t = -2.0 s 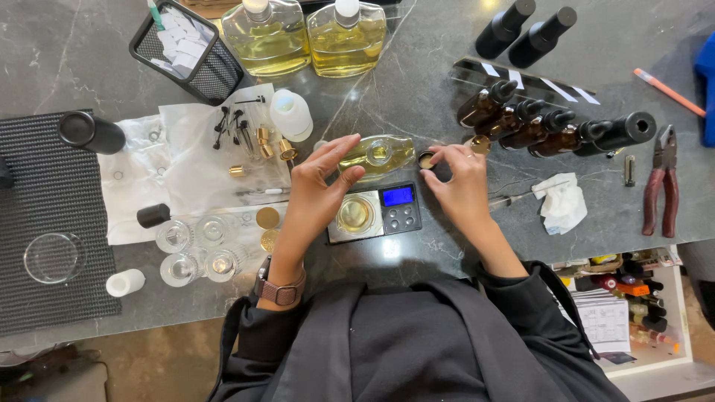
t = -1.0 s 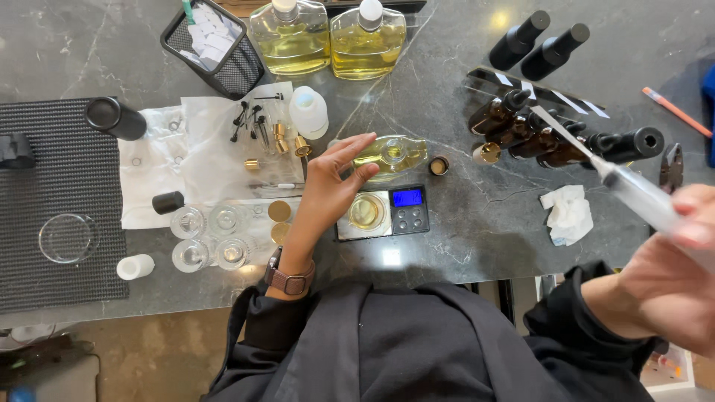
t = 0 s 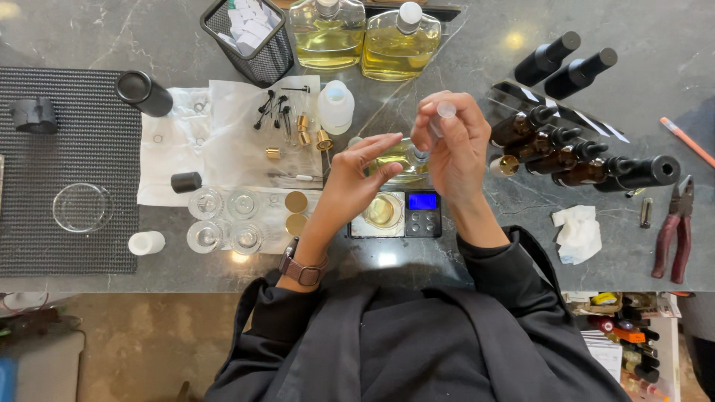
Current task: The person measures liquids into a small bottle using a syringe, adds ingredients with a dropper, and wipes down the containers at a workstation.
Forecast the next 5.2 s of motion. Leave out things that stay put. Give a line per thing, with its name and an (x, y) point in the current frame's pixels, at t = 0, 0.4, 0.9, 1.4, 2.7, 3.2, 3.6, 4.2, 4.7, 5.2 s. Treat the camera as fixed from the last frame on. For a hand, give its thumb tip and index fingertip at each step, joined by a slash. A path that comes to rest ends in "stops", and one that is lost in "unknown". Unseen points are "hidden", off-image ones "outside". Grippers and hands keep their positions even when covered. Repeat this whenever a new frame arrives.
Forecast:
clear plastic syringe with needle: (436, 126) (439, 116) (447, 114) (442, 115) (447, 109) (444, 112) (541, 143) (481, 176) (459, 176) (450, 179)
right hand: (450, 113)/(429, 109) (455, 99)/(432, 100) (470, 90)/(433, 112) (467, 91)/(427, 117) (478, 73)/(436, 106) (465, 87)/(437, 81) (668, 153)/(563, 115) (582, 164)/(454, 186) (496, 159)/(421, 151) (473, 169)/(422, 132)

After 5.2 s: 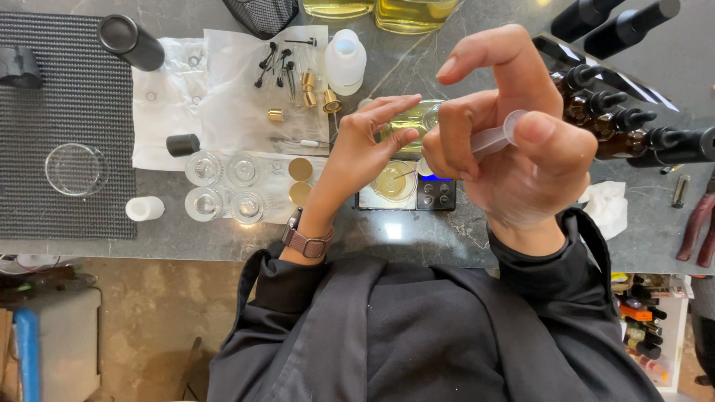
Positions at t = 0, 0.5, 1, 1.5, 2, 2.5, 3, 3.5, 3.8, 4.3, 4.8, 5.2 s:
clear plastic syringe with needle: (480, 143) (477, 145) (472, 144) (467, 146) (466, 152) (614, 111) (466, 83) (467, 66) (474, 62) (608, 122) (497, 145) (490, 148)
flat glass bottle of yellow oil: (413, 125) (412, 126) (413, 125) (412, 125) (412, 125) (429, 122) (426, 126) (422, 125) (422, 125) (428, 125) (416, 126) (413, 126)
right hand: (520, 128)/(454, 82) (496, 133)/(458, 77) (489, 135)/(467, 65) (477, 138)/(467, 54) (470, 143)/(465, 34) outside (477, 60)/(488, 25) (484, 35)/(447, 33) (496, 30)/(448, 14) outside/(590, 152) (530, 97)/(470, 145) (510, 107)/(467, 145)

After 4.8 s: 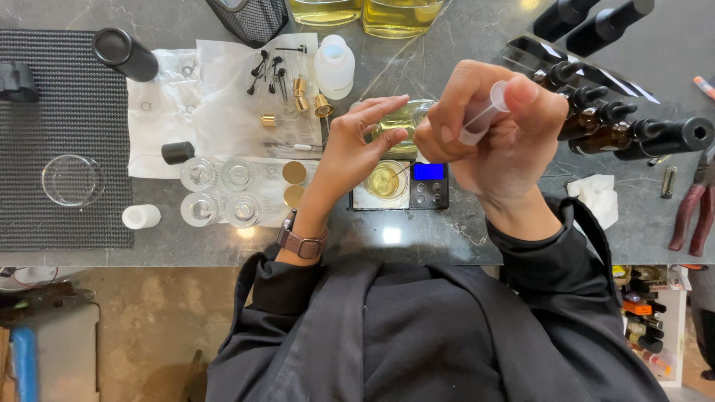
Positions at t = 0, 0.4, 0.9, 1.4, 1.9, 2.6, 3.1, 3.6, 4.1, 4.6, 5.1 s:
clear plastic syringe with needle: (475, 126) (471, 130) (513, 122) (480, 125) (575, 132) (535, 215) (523, 213) stops
flat glass bottle of yellow oil: (407, 125) (404, 125) (414, 124) (408, 125) (417, 124) (424, 120) (423, 119) (413, 123) (407, 124) stops
round black screw cap: (465, 141) (465, 141) (465, 141) (465, 141) (465, 141) (465, 141) (465, 141) (457, 107) (430, 113) stops
right hand: (508, 84)/(455, 135) (490, 96)/(453, 136) (548, 83)/(491, 128) (497, 96)/(464, 124) outside/(681, 159) (496, 230)/(496, 224) (469, 156)/(482, 119) (460, 125)/(453, 91) (454, 134)/(424, 122) (441, 125)/(430, 123) (441, 129)/(435, 119)

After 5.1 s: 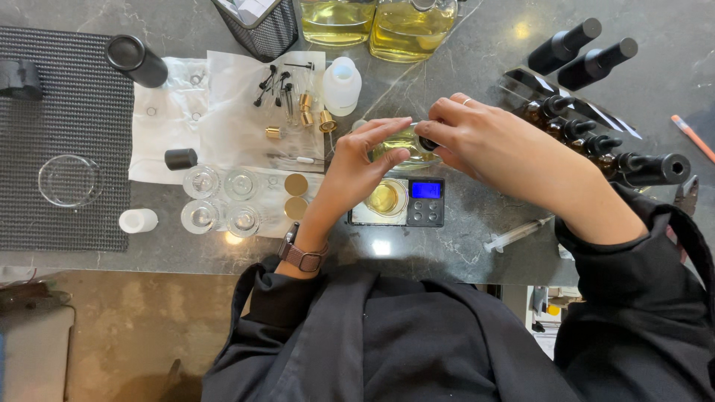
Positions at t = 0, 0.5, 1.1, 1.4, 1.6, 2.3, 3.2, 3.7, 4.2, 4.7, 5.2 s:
clear plastic syringe with needle: (515, 234) (515, 234) (515, 234) (515, 234) (515, 234) (515, 234) (515, 234) (515, 234) (515, 234) (520, 232) (626, 222)
flat glass bottle of yellow oil: (407, 145) (405, 146) (409, 146) (408, 145) (408, 145) (407, 145) (405, 147) (462, 62) (471, 52) (481, 41) (481, 41)
round black screw cap: (429, 138) (427, 137) (429, 139) (430, 139) (429, 138) (428, 140) (426, 142) (490, 35) hidden hidden hidden
small white plastic bottle: (342, 86) (342, 86) (342, 86) (342, 86) (342, 86) (342, 86) (342, 86) (342, 86) (342, 86) (345, 80) (400, 107)
left hand: (413, 153)/(411, 121) (411, 153)/(411, 120) (412, 154)/(412, 120) (411, 154)/(412, 119) (411, 154)/(412, 119) (411, 152)/(412, 119) (413, 155)/(413, 122) (359, 116)/(323, 67) (357, 106)/(311, 54) (367, 95)/(337, 58) (413, 130)/(399, 80)
right hand: (441, 152)/(435, 143) (420, 149)/(448, 135) (435, 151)/(444, 135) (429, 145)/(417, 113) (435, 136)/(414, 89) (439, 157)/(417, 126) (423, 155)/(430, 129) (478, 51)/(501, 41) unknown

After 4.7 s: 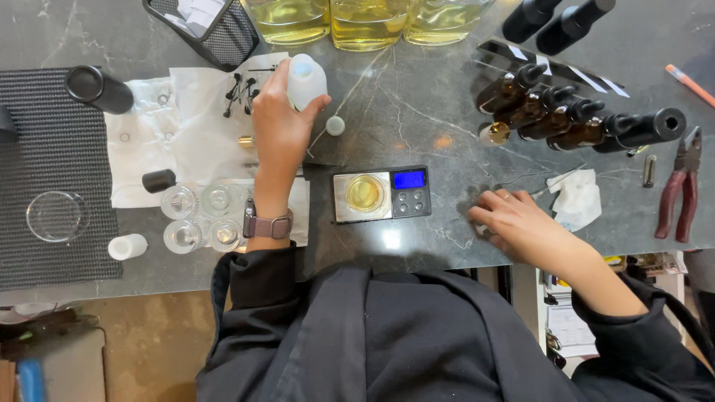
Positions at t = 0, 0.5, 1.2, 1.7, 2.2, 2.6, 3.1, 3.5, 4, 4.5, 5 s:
clear plastic syringe with needle: (509, 213) (599, 200) (451, 99) (367, 100) (352, 90) (357, 87) (497, 139) (402, 159) (393, 163) stops
small white plastic bottle: (306, 83) (363, 103) (371, 137) stops
left hand: (332, 94)/(295, 62) (379, 125)/(358, 76) (381, 162)/(376, 115) (382, 165)/(377, 121) (382, 167)/(381, 118) (384, 167)/(380, 121) stops
right hand: (493, 237)/(480, 224) (590, 217)/(571, 201) (509, 95)/(471, 84) (396, 78)/(370, 80) (382, 56)/(349, 66) (391, 47)/(367, 100) (600, 111)/(551, 154) (493, 116)/(431, 177) (445, 128)/(424, 178) (445, 123)/(423, 178) (440, 129)/(419, 180)

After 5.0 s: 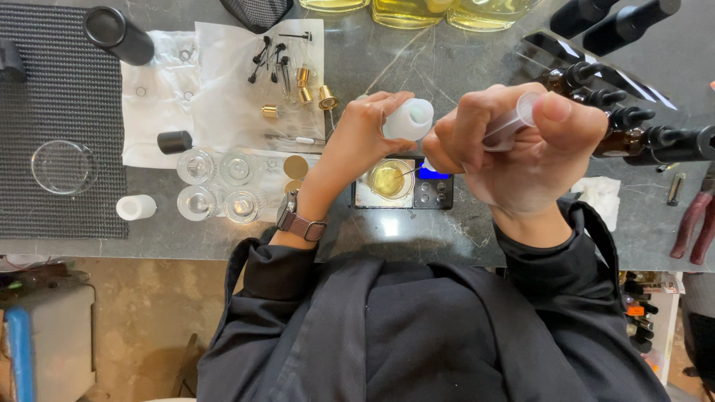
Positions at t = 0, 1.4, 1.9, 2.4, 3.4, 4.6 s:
clear plastic syringe with needle: (489, 136) (469, 147) (465, 148) (600, 106) (580, 122) (526, 217)
left hand: (412, 149)/(415, 103) (414, 144)/(417, 106) (415, 143)/(417, 107) (415, 151)/(415, 104) (414, 148)/(419, 102) (385, 214)/(358, 152)
right hand: (540, 107)/(483, 164) (494, 131)/(466, 170) (482, 135)/(457, 155) outside/(642, 89) (642, 115)/(606, 98) (516, 217)/(507, 195)

